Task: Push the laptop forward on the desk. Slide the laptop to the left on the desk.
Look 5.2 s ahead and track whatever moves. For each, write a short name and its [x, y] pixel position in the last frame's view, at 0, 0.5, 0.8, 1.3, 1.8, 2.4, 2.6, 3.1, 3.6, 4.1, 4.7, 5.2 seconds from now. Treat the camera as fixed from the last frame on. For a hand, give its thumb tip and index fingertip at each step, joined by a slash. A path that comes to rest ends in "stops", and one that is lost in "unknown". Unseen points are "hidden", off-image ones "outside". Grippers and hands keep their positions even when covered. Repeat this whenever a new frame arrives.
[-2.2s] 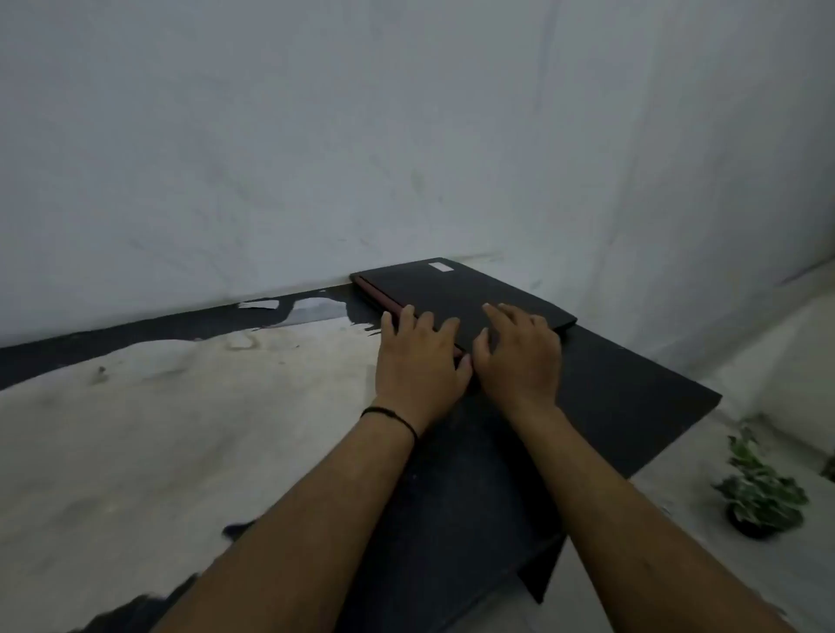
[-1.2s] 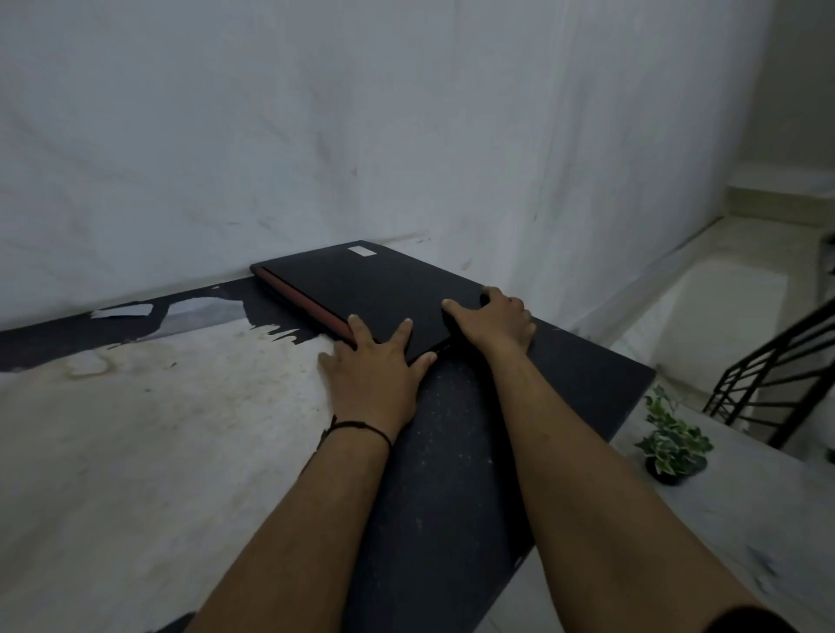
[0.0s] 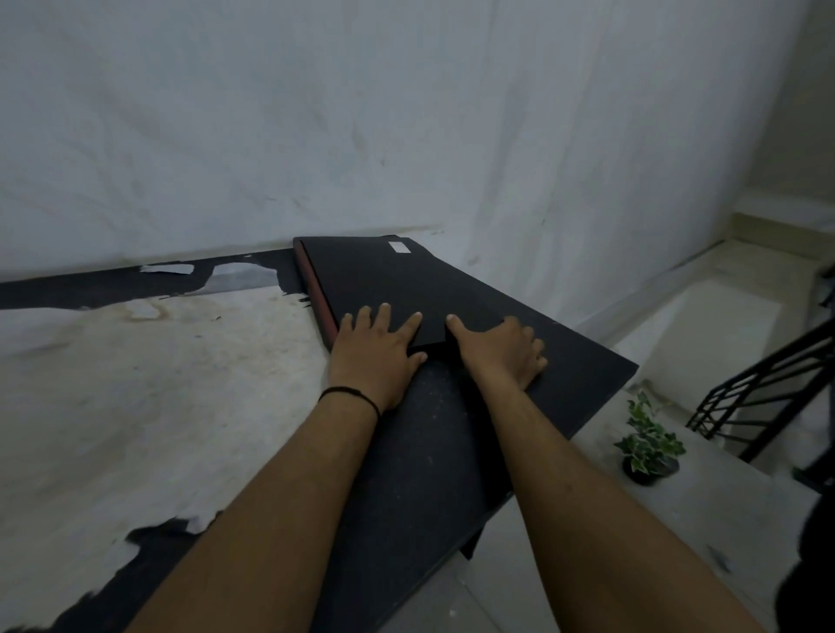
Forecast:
black laptop with red hinge strip: [397, 287] [361, 300] [362, 300] [357, 301] [321, 313] [295, 319] [289, 321] [292, 327] [319, 370] stops
left hand: [425, 351]/[417, 306] [391, 378]/[346, 331] [467, 378]/[418, 325] [463, 370]/[431, 322] [393, 401]/[373, 350] [429, 329]/[403, 308] [431, 322]/[408, 302] [430, 343]/[411, 323] [420, 416]/[400, 361] [419, 413]/[388, 363] [354, 423]/[356, 356] [326, 428]/[323, 359]
right hand: [453, 314]/[508, 325] [411, 352]/[455, 368] [447, 330]/[451, 346] [456, 323]/[449, 352] [405, 346]/[408, 368] [421, 282]/[435, 298] [420, 274]/[431, 286] [437, 288]/[452, 293] [471, 357]/[492, 357] [481, 392]/[480, 348] [479, 395]/[486, 352] [468, 402]/[474, 355]

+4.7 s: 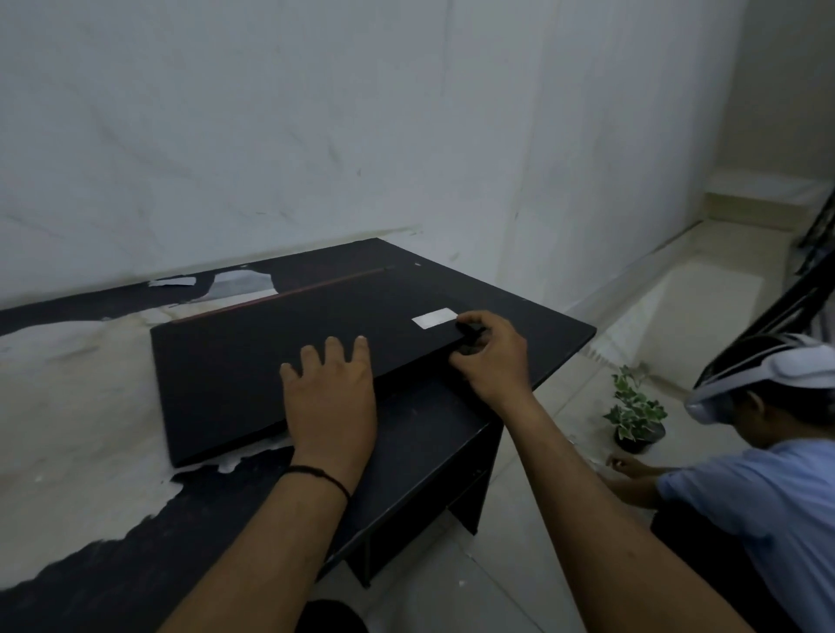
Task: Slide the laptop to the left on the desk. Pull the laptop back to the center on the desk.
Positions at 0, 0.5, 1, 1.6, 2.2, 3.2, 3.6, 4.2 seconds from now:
black laptop with red hinge strip: [311, 347] [312, 344] [312, 341] [301, 337] outside outside outside outside
left hand: [348, 388]/[345, 333] [325, 393]/[318, 337] [322, 386]/[316, 335] [261, 385]/[282, 326] outside outside outside outside
right hand: [453, 359]/[456, 323] [445, 367]/[447, 326] [393, 381]/[369, 327] [381, 389]/[354, 343] [87, 493]/[17, 449] outside outside outside

